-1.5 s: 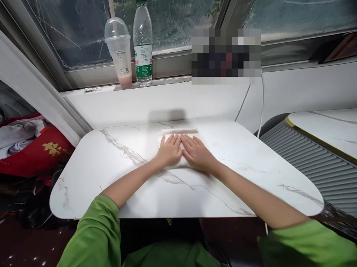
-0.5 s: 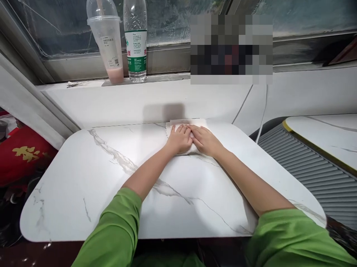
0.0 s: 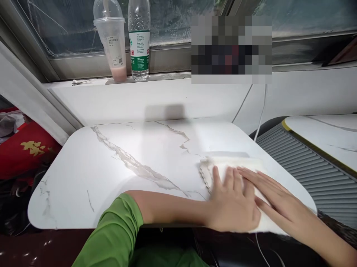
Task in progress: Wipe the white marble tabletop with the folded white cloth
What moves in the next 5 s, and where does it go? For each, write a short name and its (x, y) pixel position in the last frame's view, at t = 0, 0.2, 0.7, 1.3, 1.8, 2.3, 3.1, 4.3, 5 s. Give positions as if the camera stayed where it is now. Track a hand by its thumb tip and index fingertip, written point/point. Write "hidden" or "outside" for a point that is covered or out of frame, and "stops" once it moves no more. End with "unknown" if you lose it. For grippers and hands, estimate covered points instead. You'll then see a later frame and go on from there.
folded white cloth: (241, 190) (260, 195) (229, 140) (224, 142) (211, 185) (192, 130) (178, 189) (158, 199) (141, 136)
left hand: (256, 200)/(244, 174) (283, 210)/(270, 183) (237, 143)/(235, 132) (228, 145)/(228, 136) (219, 192)/(219, 170) (195, 131)/(196, 124) (183, 197)/(188, 177) (161, 206)/(166, 186) (141, 139)/(144, 131)
right hand: (249, 195)/(239, 171) (274, 202)/(262, 177) (236, 140)/(228, 129) (229, 142)/(224, 131) (219, 184)/(212, 163) (196, 129)/(192, 122) (183, 190)/(178, 169) (163, 201)/(157, 179) (144, 135)/(141, 129)

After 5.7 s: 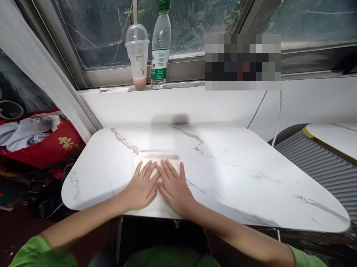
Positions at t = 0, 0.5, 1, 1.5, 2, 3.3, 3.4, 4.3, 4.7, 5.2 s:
folded white cloth: (156, 183) (139, 152) (138, 136) (116, 185) (113, 145) (163, 161) (161, 141) (192, 187) (195, 142) (195, 140)
left hand: (156, 185)/(163, 170) (137, 152)/(139, 143) (136, 134)/(139, 129) (110, 191)/(116, 174) (110, 146)/(113, 140) (164, 163)/(168, 153) (159, 140)/(163, 135) (197, 192)/(197, 172) (197, 142)/(197, 134) (196, 141)/(196, 133)
right hand: (159, 182)/(155, 165) (139, 154)/(138, 142) (139, 135)/(139, 128) (109, 193)/(113, 172) (110, 147)/(114, 138) (164, 164)/(161, 151) (163, 142)/(161, 134) (196, 199)/(194, 174) (201, 144)/(196, 133) (200, 142)/(196, 132)

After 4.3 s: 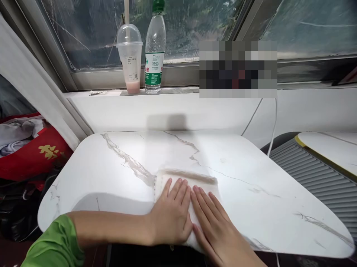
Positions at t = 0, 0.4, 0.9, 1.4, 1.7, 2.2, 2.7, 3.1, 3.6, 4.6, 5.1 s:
folded white cloth: (187, 206) (190, 151) (191, 148) (260, 210) (237, 164) (219, 149) (291, 207) (276, 185) (240, 146) (242, 206) (203, 143)
left hand: (193, 212)/(193, 187) (193, 151)/(192, 142) (191, 150)/(191, 141) (280, 226)/(263, 193) (244, 170)/(237, 154) (226, 152)/(221, 140) (325, 224)/(298, 193) (299, 196)/(279, 172) (249, 149)/(245, 139) (253, 220)/(250, 194) (208, 145)/(208, 136)
right hand: (192, 220)/(190, 192) (196, 153)/(191, 141) (195, 151)/(191, 140) (278, 219)/(263, 192) (246, 168)/(234, 151) (228, 150)/(220, 140) (317, 217)/(297, 190) (293, 188)/(271, 168) (249, 146)/(238, 137) (254, 213)/(245, 187) (210, 143)/(207, 135)

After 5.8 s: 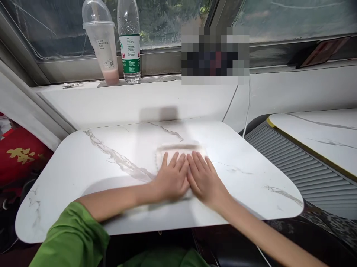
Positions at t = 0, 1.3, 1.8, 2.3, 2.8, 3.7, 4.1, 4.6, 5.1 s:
folded white cloth: (182, 170) (161, 150) (145, 196) (132, 135) (130, 162) (108, 140) (106, 152) (69, 206) (78, 149)
left hand: (189, 176)/(188, 159) (162, 151)/(165, 142) (147, 196)/(153, 177) (129, 130)/(134, 126) (131, 159)/(133, 149) (105, 136)/(109, 130) (107, 147)/(110, 140) (63, 199)/(72, 181) (74, 140)/(81, 138)
right hand: (188, 171)/(186, 153) (165, 150)/(165, 139) (149, 195)/(146, 173) (132, 133)/(132, 126) (132, 165)/(133, 149) (107, 139)/(109, 130) (106, 153)/(109, 141) (60, 212)/(66, 186) (75, 147)/(77, 140)

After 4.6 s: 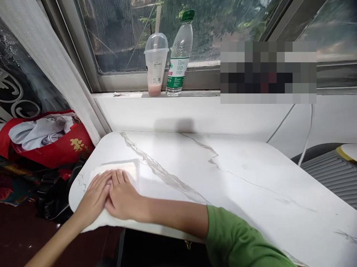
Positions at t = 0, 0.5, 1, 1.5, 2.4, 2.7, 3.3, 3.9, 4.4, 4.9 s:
folded white cloth: (112, 193) (116, 146) (124, 146) (166, 219) (171, 139) (179, 164) (205, 184) (192, 143) (298, 231) (273, 166)
left hand: (108, 185)/(114, 172) (115, 138)/(119, 137) (123, 140)/(127, 138) (167, 211)/(168, 192) (170, 133)/(173, 132) (178, 156)/(178, 148) (209, 175)/(211, 164) (192, 137)/(192, 131) (338, 246)/(304, 203) (288, 166)/(276, 151)
right hand: (106, 196)/(109, 176) (115, 144)/(116, 138) (124, 145)/(123, 138) (169, 218)/(155, 193) (173, 135)/(166, 133) (181, 162)/(171, 152) (208, 182)/(198, 167) (197, 138)/(190, 132) (313, 235)/(303, 206) (283, 161)/(266, 151)

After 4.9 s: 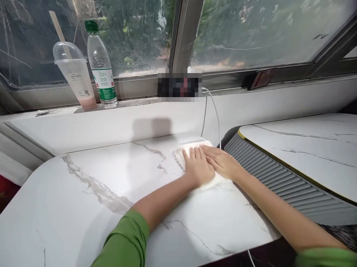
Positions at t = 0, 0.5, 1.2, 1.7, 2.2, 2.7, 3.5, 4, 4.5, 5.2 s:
folded white cloth: (202, 162) (191, 156) (170, 197) (161, 150) (162, 181) (142, 186) (133, 180) (120, 224) (109, 158) (63, 259)
left hand: (209, 161)/(201, 149) (196, 155)/(191, 145) (178, 199)/(174, 178) (164, 146)/(163, 138) (165, 184)/(165, 167) (143, 183)/(145, 167) (134, 182)/(136, 167) (124, 220)/(128, 194) (106, 156)/(111, 147) (63, 252)/(70, 220)
right hand: (206, 157)/(196, 149) (195, 151)/(191, 143) (176, 192)/(170, 176) (165, 143)/(162, 138) (164, 179)/(161, 165) (146, 179)/(141, 167) (138, 180)/(136, 166) (127, 214)/(121, 193) (110, 155)/(110, 148) (75, 256)/(68, 222)

